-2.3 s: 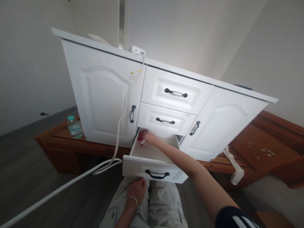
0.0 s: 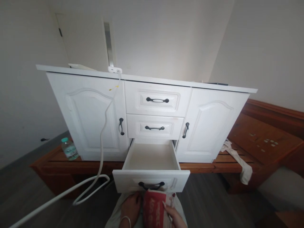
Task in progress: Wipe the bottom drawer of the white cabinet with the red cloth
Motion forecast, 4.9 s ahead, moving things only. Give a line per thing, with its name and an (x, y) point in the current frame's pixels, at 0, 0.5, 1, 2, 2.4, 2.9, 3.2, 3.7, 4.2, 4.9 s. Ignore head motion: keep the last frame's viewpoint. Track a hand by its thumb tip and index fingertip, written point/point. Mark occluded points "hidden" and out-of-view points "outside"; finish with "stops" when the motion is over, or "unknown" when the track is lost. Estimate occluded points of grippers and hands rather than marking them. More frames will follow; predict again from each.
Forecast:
red and white cloth: (155, 209) (158, 205) (156, 203) (155, 201) (155, 202) (156, 205) (156, 202) (175, 153) (163, 155) (149, 157)
white drawer with black handle: (152, 171) (152, 171) (150, 171) (152, 150) stops
left hand: (138, 197)/(140, 199) (146, 191)/(148, 187) (152, 180)/(149, 188) (157, 152)/(150, 154) (157, 150)/(151, 153) (139, 184)/(140, 184) (139, 192)/(140, 198) stops
right hand: (166, 205)/(161, 201) (167, 204)/(160, 203) (167, 203)/(161, 202) (165, 203)/(161, 204) (165, 203)/(160, 204) (166, 203)/(160, 200) (167, 196)/(163, 194) (180, 151)/(179, 152) unknown

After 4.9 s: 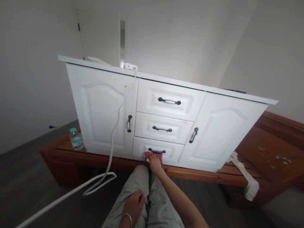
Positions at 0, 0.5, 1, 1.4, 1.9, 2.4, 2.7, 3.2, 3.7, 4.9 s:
red and white cloth: (152, 158) (172, 155) (172, 151) (156, 191) (155, 196) (160, 195) (159, 194) (154, 193) (158, 194) (170, 196)
white drawer with black handle: (157, 150) (157, 150) (157, 150) (157, 150) (157, 150) (157, 150) (157, 150) (158, 151) (157, 153) (156, 172)
left hand: (141, 195)/(142, 200) (142, 195)/(143, 201) (142, 195)/(143, 201) (142, 196)/(143, 199) (140, 198)/(142, 198) (142, 195)/(141, 201) (143, 194)/(143, 201) (161, 151)/(160, 150) (160, 161)/(161, 158) (143, 197)/(145, 201)
right hand: (151, 162)/(149, 159) (170, 158)/(167, 156) (175, 148)/(174, 147) (167, 185)/(161, 184) (168, 187)/(158, 186) (166, 193)/(162, 191) (166, 192)/(161, 189) (164, 192)/(159, 187) (163, 194)/(158, 188) (178, 195)/(176, 185)

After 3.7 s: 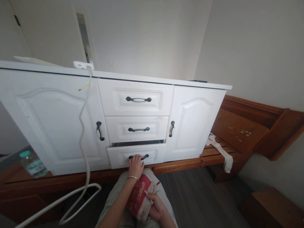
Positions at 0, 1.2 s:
red and white cloth: (141, 198) (150, 196)
white drawer with black handle: (138, 155) (136, 175)
left hand: (142, 162)/(143, 159) (124, 206)/(129, 209)
right hand: (147, 195)/(142, 190) (158, 193)/(157, 182)

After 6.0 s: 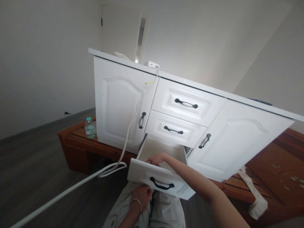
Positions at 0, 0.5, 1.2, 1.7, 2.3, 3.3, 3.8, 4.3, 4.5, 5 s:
red and white cloth: (149, 162) (173, 180) (214, 211) (203, 208) hidden (178, 145) (141, 138) (170, 157) (180, 164) (190, 148)
white drawer with black handle: (161, 172) (161, 172) (162, 169) (163, 157) (164, 151) stops
left hand: (149, 190)/(149, 194) (149, 188)/(149, 193) (166, 184)/(166, 185) (166, 165)/(167, 165) (167, 151)/(165, 154) (147, 189)/(151, 187) (147, 187)/(150, 188) stops

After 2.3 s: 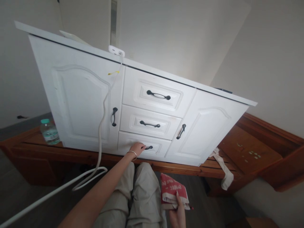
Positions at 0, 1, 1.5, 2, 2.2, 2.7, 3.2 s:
red and white cloth: hidden (155, 139) (115, 136) (149, 152) (161, 157) (166, 141) (139, 196)
left hand: (146, 147)/(145, 149) (124, 189)/(129, 186) (124, 187)/(128, 187) (123, 187)/(128, 186) (124, 186)/(128, 186) (124, 185)/(128, 185) (126, 184)/(129, 183)

